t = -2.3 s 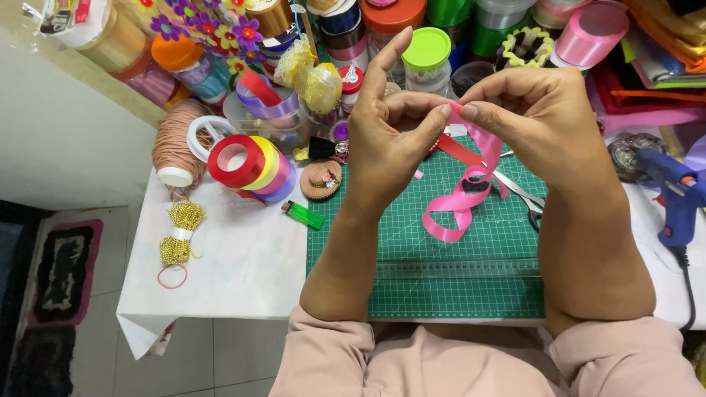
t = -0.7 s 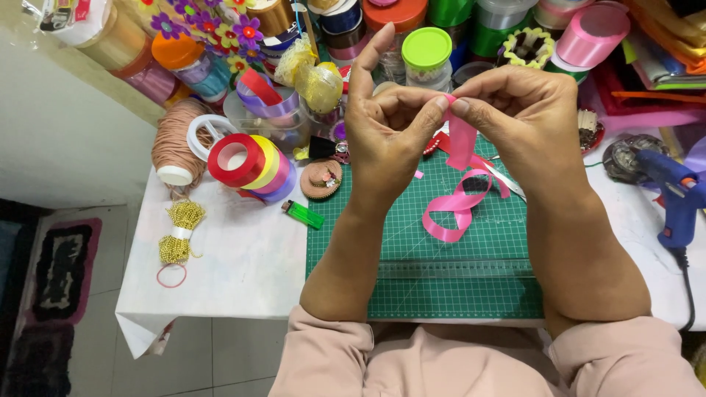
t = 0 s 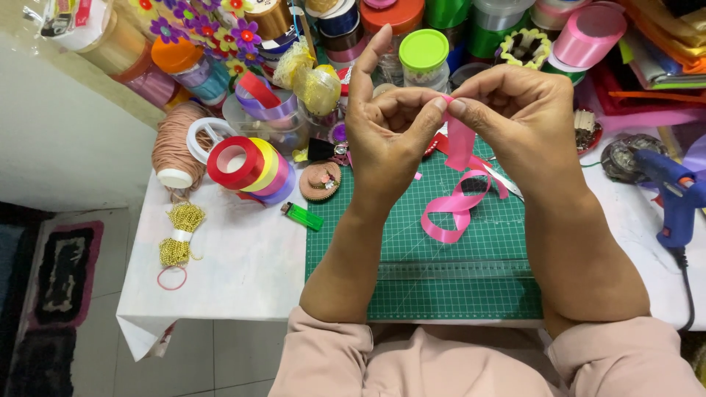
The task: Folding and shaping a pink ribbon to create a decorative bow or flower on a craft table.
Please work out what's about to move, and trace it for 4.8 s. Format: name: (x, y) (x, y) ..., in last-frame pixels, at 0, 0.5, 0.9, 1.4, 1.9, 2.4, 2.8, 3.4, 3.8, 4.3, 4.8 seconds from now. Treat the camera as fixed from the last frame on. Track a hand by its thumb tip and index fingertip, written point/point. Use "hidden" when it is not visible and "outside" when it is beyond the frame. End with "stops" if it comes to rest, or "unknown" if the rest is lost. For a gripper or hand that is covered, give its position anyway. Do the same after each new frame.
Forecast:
pink satin ribbon: (460, 146) (460, 145) (459, 145) (455, 148) (454, 148) (449, 147) (446, 144) (451, 142) (460, 143) (454, 154) (457, 203)
left hand: (446, 100)/(385, 32) (450, 105)/(376, 27) (447, 110)/(374, 25) (441, 111)/(369, 27) (444, 111)/(374, 26) (435, 109)/(363, 26) (434, 108)/(362, 27) (439, 101)/(364, 27) (441, 98)/(381, 30) (437, 98)/(375, 29) (433, 92)/(382, 31)
right hand: (444, 102)/(452, 100) (449, 98)/(455, 99) (446, 99)/(454, 99) (441, 103)/(449, 103) (443, 98)/(449, 104) (441, 99)/(438, 100) (439, 101)/(439, 102) (439, 100)/(440, 96) (447, 93)/(450, 91) (445, 91)/(448, 98) (445, 92)/(446, 96)

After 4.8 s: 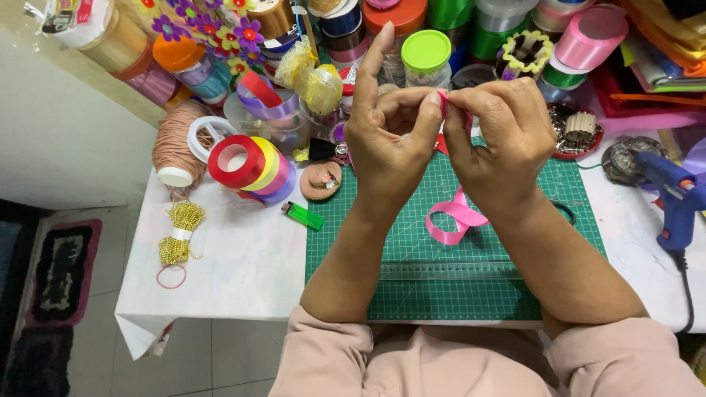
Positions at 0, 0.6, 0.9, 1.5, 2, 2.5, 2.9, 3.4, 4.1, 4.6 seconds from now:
pink satin ribbon: (460, 204) (460, 206) (459, 206) (458, 208) (452, 128) (482, 159) (475, 155) (468, 153) (472, 149) (449, 97)
left hand: (438, 93)/(387, 31) (436, 96)/(388, 36) (440, 97)/(389, 36) (424, 85)/(367, 33) (433, 96)/(367, 27) (462, 115)/(383, 23) (455, 113)/(396, 29) (446, 110)/(386, 30) (440, 107)/(384, 31) (400, 83)/(308, 36)
right hand: (449, 93)/(451, 97) (447, 96)/(449, 102) (450, 93)/(452, 101) (446, 100)/(435, 81) (449, 96)/(437, 81) (454, 105)/(457, 106) (452, 95)/(453, 98) (464, 84)/(463, 64) (476, 96)/(461, 103) (483, 105)/(486, 96)

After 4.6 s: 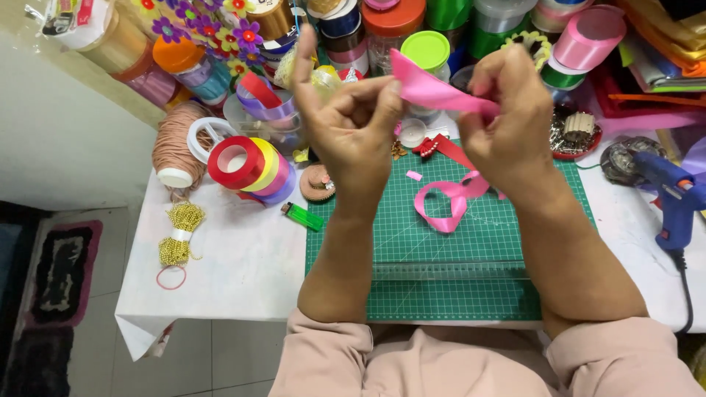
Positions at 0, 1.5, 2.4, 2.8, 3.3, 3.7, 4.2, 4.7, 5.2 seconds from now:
pink satin ribbon: (447, 98) (425, 89) (445, 106) (444, 106) (446, 101) (450, 94) (450, 93) (445, 99) (475, 108)
left hand: (398, 84)/(306, 38) (414, 88)/(336, 30) (433, 109)/(379, 30) (434, 111)/(382, 32) (433, 103)/(375, 30) (459, 110)/(378, 26) (456, 105)/(377, 26) (448, 112)/(401, 39) (444, 111)/(385, 32)
right hand: (481, 105)/(484, 97) (428, 100)/(426, 93) (446, 102)/(457, 99) (445, 105)/(442, 97) (451, 94)/(452, 99) (457, 89)/(458, 95) (458, 89)/(458, 95) (452, 95)/(450, 101) (442, 102)/(441, 105)

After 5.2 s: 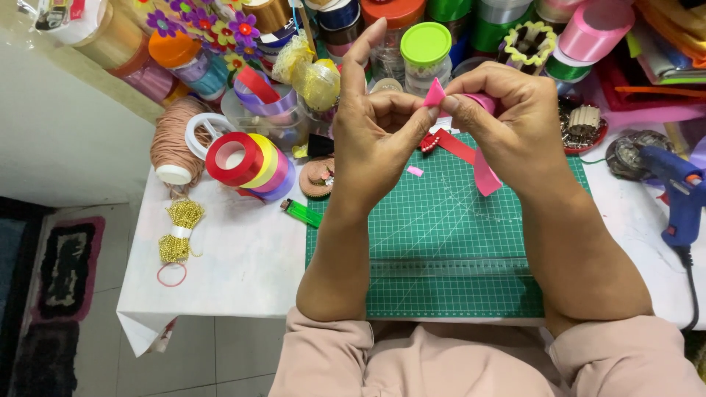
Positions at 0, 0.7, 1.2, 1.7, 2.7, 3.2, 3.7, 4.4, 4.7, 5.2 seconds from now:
pink satin ribbon: (477, 103) (469, 107) (467, 91) (434, 107) (440, 142) (446, 153) (454, 154) (466, 151) stops
left hand: (445, 106)/(383, 24) (443, 106)/(390, 29) (425, 105)/(367, 29) (418, 104)/(380, 36) (426, 117)/(427, 97) (416, 109)/(431, 97) (425, 116)/(439, 96) (433, 118)/(442, 104) (460, 123)/(449, 107) (465, 119)/(455, 116)
right hand: (442, 97)/(441, 100) (442, 121)/(437, 115) (471, 86)/(466, 80) (449, 133)/(445, 140) (438, 104)/(427, 103) (433, 100)/(433, 104) (430, 99)/(439, 100) (439, 99)/(467, 87) (456, 92)/(494, 69) (465, 94)/(504, 69)

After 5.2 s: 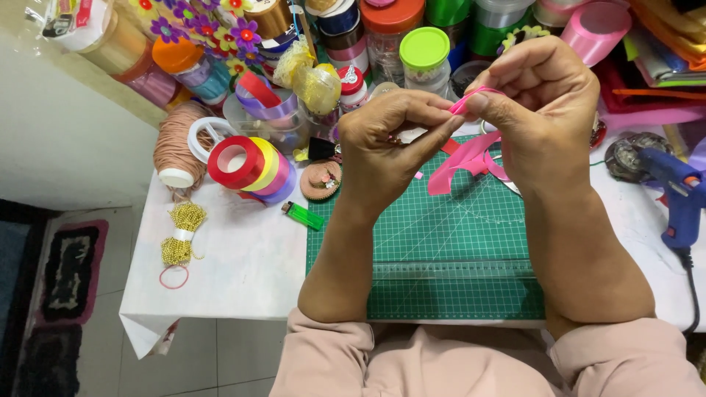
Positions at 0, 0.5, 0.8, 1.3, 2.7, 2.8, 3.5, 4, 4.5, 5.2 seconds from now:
pink satin ribbon: (469, 153) (468, 155) (468, 157) (467, 158) (510, 36) (534, 67) (485, 187) (478, 184) (473, 170) (450, 170)
left hand: (464, 122)/(454, 119) (453, 116)/(441, 96) (452, 119)/(439, 85) (455, 121)/(427, 54) (403, 87)/(359, 32) (418, 92)/(377, 35) (438, 106)/(399, 40) (427, 108)/(385, 38) (415, 102)/(372, 34) (383, 86)/(326, 34)
right hand: (464, 98)/(502, 73) (464, 97)/(493, 76) (449, 104)/(475, 83) (446, 105)/(473, 88) (485, 79)/(521, 8) (449, 118)/(466, 26) (451, 123)/(447, 114) (431, 130)/(432, 119) (425, 117)/(447, 98) (393, 135)/(423, 65)

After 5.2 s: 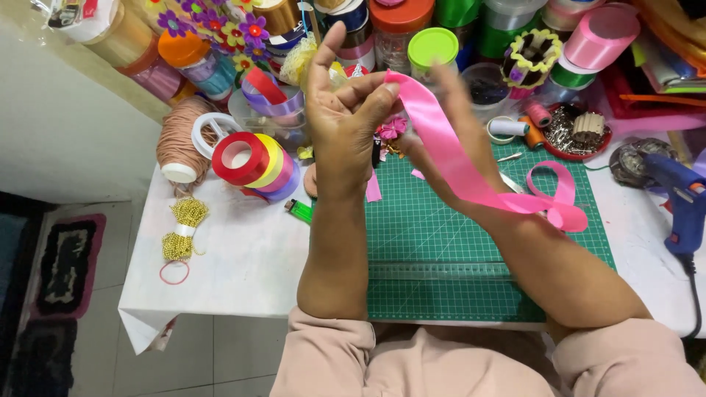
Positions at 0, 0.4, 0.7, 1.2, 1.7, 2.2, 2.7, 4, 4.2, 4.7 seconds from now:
pink satin ribbon: (458, 171) (412, 115) (456, 144) (463, 143) (467, 142) (463, 144) (460, 144) (454, 139) (455, 139) (459, 142)
left hand: (393, 85)/(337, 31) (384, 82)/(306, 28) (445, 99)/(376, 25) (453, 102)/(378, 22) (455, 102)/(381, 22) (452, 106)/(380, 25) (454, 106)/(383, 28) (442, 102)/(384, 34) (445, 103)/(386, 34) (451, 105)/(390, 33)
right hand: (402, 134)/(433, 64) (430, 127)/(432, 108) (441, 107)/(441, 89) (448, 98)/(452, 93) (456, 92)/(455, 95) (457, 96)/(459, 96) (458, 93)/(457, 99) (448, 99)/(446, 94) (449, 97)/(447, 94) (454, 92)/(455, 101)

